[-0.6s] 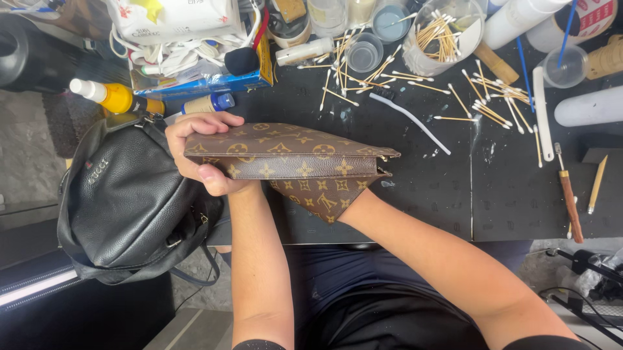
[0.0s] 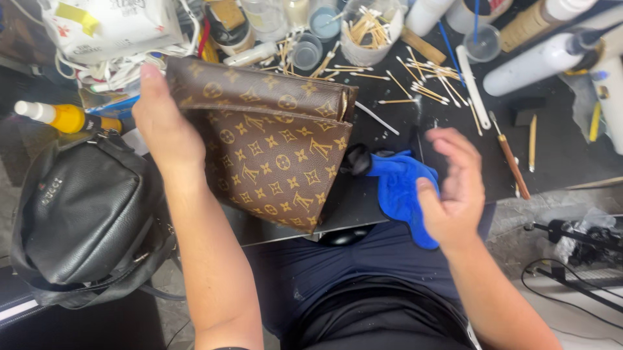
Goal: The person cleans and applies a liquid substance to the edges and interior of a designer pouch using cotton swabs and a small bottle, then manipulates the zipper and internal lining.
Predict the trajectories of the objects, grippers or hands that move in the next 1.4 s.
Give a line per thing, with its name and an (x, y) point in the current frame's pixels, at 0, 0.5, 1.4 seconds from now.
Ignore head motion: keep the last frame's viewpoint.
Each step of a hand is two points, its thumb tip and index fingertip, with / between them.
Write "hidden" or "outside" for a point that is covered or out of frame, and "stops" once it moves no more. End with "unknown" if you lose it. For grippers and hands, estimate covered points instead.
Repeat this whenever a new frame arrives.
brown monogram designer pouch: (268, 151) (338, 159) (342, 139)
left hand: (150, 71)/(183, 68) (385, 167)/(372, 100) (345, 191)/(362, 190)
right hand: (414, 179)/(433, 142) (356, 193)/(353, 172) (444, 225)/(436, 211)

